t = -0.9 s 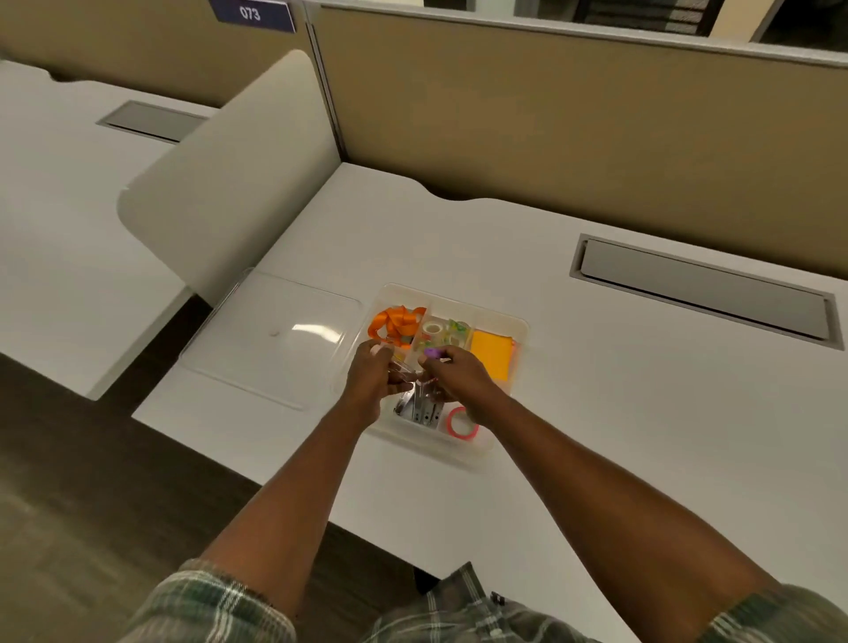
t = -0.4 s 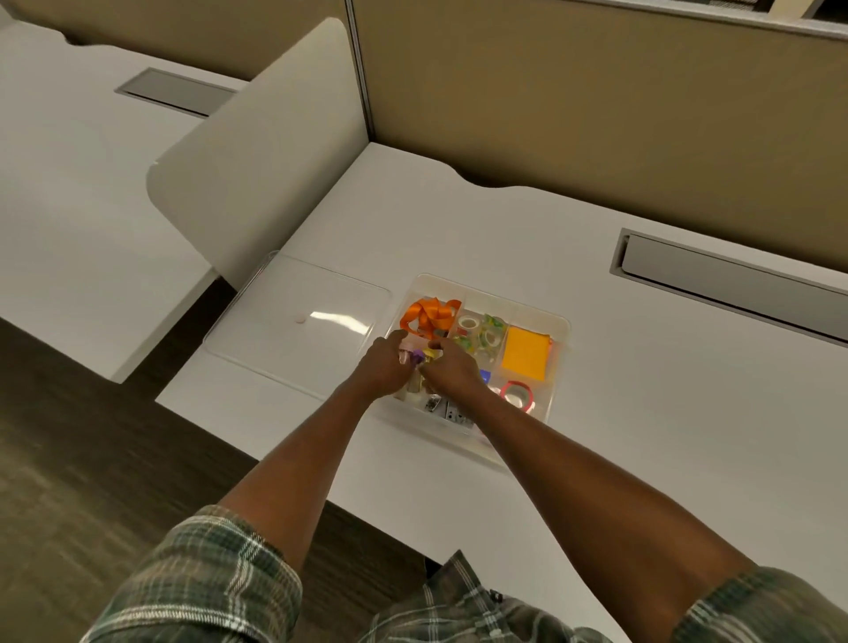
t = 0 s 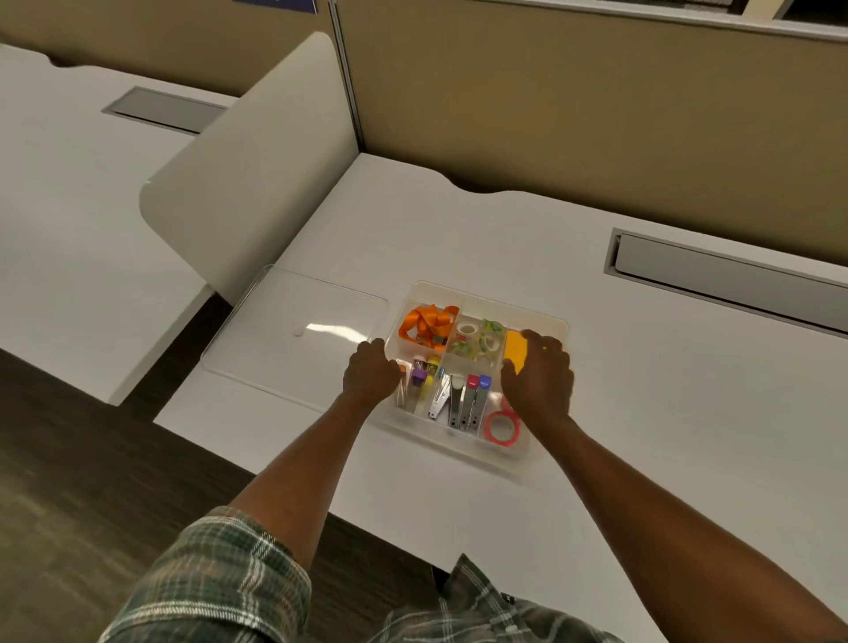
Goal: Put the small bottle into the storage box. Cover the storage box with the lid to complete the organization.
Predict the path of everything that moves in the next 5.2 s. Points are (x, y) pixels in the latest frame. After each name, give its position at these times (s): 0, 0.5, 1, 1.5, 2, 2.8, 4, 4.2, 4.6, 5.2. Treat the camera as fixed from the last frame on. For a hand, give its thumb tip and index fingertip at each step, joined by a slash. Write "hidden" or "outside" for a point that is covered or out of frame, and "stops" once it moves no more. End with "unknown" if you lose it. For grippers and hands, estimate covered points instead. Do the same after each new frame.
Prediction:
clear compartment storage box: (466, 371) (519, 382) (586, 394) stops
clear plastic lid: (299, 334) (299, 334) (299, 334) (299, 334) (301, 335) (404, 329) (671, 343) (620, 384) (593, 388) (596, 383)
left hand: (394, 365)/(386, 356) (435, 378)/(432, 358) (491, 381)/(490, 366) (382, 394)/(371, 381) (379, 395)/(360, 374) (460, 325)/(457, 312) (594, 325)/(581, 299) (536, 365)/(529, 343) (496, 369)/(498, 348) (507, 360)/(505, 353)
right hand: (512, 366)/(532, 340) (604, 407)/(620, 387) (645, 413)/(695, 396) (550, 423)/(575, 386) (551, 423)/(576, 385) (554, 408)/(581, 368) (756, 395)/(739, 396) (707, 432)/(707, 427) (687, 439)/(685, 436) (689, 435)/(686, 431)

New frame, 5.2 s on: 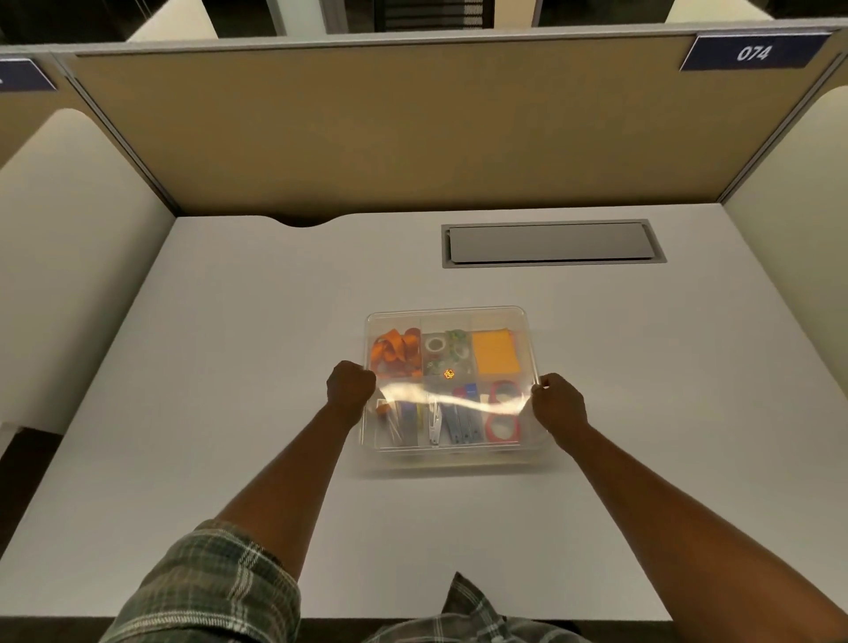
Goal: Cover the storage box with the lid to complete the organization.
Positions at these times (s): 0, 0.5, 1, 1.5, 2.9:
clear compartment storage box: (449, 394) (449, 394) (449, 394) (450, 391) (320, 375)
clear plastic lid: (449, 375) (448, 374) (448, 374) (448, 375) (308, 365)
left hand: (367, 383)/(366, 375) (411, 358)/(387, 316) (411, 362)/(387, 320) (438, 424)/(391, 374) (330, 420)/(291, 395)
right hand: (538, 390)/(537, 387) (473, 345)/(500, 307) (470, 353)/(500, 314) (481, 419)/(519, 373) (354, 426)/(371, 367)

